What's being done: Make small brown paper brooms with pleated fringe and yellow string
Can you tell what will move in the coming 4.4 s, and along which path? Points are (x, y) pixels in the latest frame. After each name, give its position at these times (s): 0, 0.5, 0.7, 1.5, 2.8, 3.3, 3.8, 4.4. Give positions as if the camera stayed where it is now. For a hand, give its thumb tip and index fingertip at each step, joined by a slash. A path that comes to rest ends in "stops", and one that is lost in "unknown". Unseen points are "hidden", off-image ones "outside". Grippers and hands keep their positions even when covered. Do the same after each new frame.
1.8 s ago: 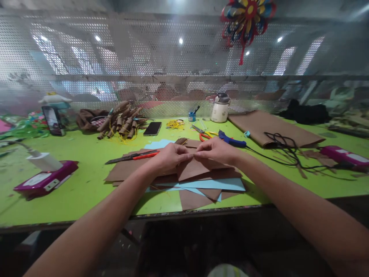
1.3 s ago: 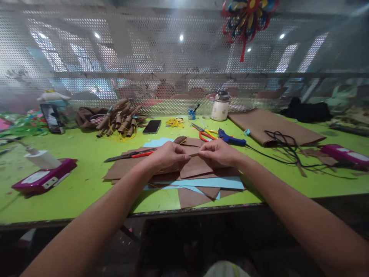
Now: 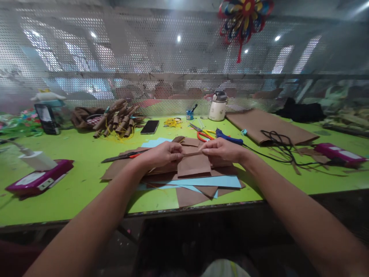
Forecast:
small brown pleated paper piece: (194, 165) (191, 157) (196, 140) (190, 164) (192, 167) (190, 164) (192, 166) (195, 165)
left hand: (186, 158)/(183, 159) (196, 163)/(200, 166) (192, 149)/(193, 152) (185, 159)/(183, 163) (179, 163)/(180, 167) (188, 153)/(185, 161) (191, 155)/(190, 162) (189, 159)/(183, 164)
right hand: (203, 152)/(199, 154) (200, 155)/(198, 155) (205, 140)/(204, 141) (195, 160)/(194, 161) (202, 161)/(203, 164) (199, 154)/(199, 158) (198, 157)/(194, 156) (198, 154)/(203, 160)

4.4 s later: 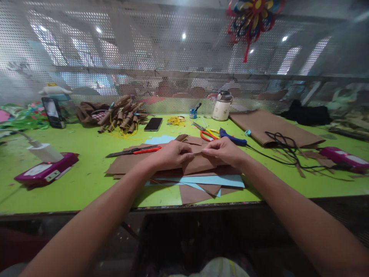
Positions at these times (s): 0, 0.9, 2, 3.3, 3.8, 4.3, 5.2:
small brown pleated paper piece: (199, 163) (209, 158) (192, 163) (192, 164) (193, 164) (192, 163) (197, 161)
left hand: (193, 156)/(186, 162) (198, 155)/(195, 161) (187, 160)/(187, 163) (180, 161)/(179, 164) (182, 162)/(182, 164) (193, 151)/(187, 163) (195, 155)/(196, 159)
right hand: (202, 152)/(206, 158) (208, 156)/(199, 149) (196, 158)/(196, 161) (202, 158)/(203, 163) (205, 160)/(205, 163) (203, 150)/(204, 156) (199, 151)/(201, 154)

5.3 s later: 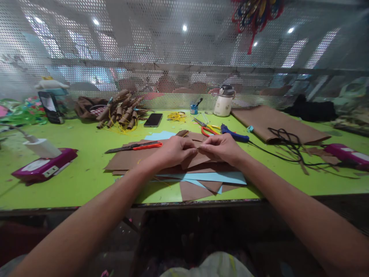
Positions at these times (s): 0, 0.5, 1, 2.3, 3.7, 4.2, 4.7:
left hand: (196, 152)/(195, 156) (196, 154)/(185, 160) (193, 153)/(183, 159) (194, 136)/(193, 144) (188, 156)/(185, 160) (182, 159)/(180, 162) (180, 157)/(183, 160)
right hand: (200, 147)/(202, 151) (201, 149)/(205, 154) (204, 142)/(207, 150) (200, 155)/(201, 158) (202, 156)/(204, 159) (207, 158)/(207, 160) (207, 156)/(207, 159)

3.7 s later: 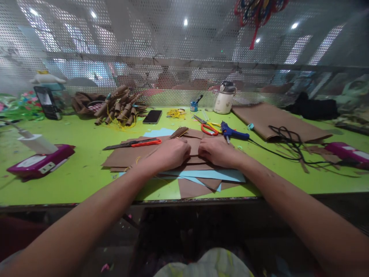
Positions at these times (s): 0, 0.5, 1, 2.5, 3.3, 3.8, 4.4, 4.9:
small brown pleated paper piece: (194, 158) (193, 158) (192, 159) (197, 154) (200, 146) (205, 139) (203, 159) (191, 156)
left hand: (187, 154)/(184, 157) (181, 156)/(179, 159) (179, 154)/(181, 157) (194, 151)/(187, 159) (193, 149)/(184, 154) (202, 156)/(205, 160) (195, 149)/(190, 156) (184, 152)/(183, 156)
right hand: (201, 153)/(203, 157) (206, 155)/(206, 158) (206, 154)/(206, 157) (200, 146)/(204, 152) (213, 131)/(208, 139) (207, 144)/(202, 145) (199, 153)/(197, 158) (197, 152)/(196, 154)

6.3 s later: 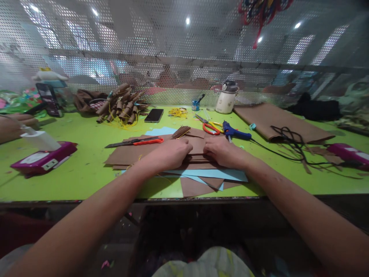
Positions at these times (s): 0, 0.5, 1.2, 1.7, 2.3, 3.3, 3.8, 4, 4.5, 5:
small brown pleated paper piece: (197, 156) (196, 151) (196, 150) (199, 150) (201, 149) (201, 142) (212, 139) (215, 142) (202, 146) (196, 153)
left hand: (184, 154)/(184, 157) (189, 145)/(181, 154) (195, 148)/(185, 156) (196, 149)/(199, 150) (197, 146)/(198, 153) (198, 144)/(193, 152) (203, 142)/(195, 150) (207, 147)/(200, 157) (185, 120)/(187, 126) (193, 151)/(191, 156)
right hand: (207, 154)/(207, 158) (208, 146)/(205, 149) (206, 147)/(199, 138) (202, 145)/(202, 148) (203, 143)/(203, 145) (209, 134)/(209, 139) (220, 133)/(210, 125) (213, 147)/(206, 144) (207, 146)/(202, 145) (199, 152)/(198, 155)

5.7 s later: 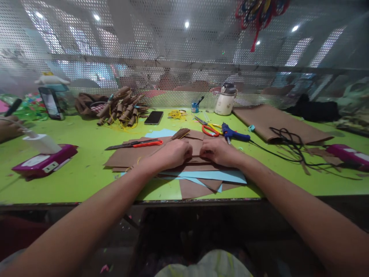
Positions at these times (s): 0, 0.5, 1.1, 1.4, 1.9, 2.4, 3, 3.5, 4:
small brown pleated paper piece: (196, 158) (196, 158) (198, 152) (196, 152) (199, 153) (200, 156) (198, 155) (209, 145) (204, 140)
left hand: (187, 154)/(187, 159) (183, 157)/(184, 160) (194, 145)/(191, 158) (194, 149)/(192, 160) (198, 152)/(194, 158) (196, 155)/(188, 160) (193, 154)/(189, 158) (196, 151)/(195, 153) (193, 141)/(194, 139)
right hand: (203, 154)/(202, 158) (208, 156)/(207, 159) (205, 149)/(204, 154) (205, 149)/(201, 148) (200, 150)/(205, 156) (204, 151)/(213, 159) (204, 152)/(206, 158) (211, 151)/(201, 140) (206, 146)/(201, 145)

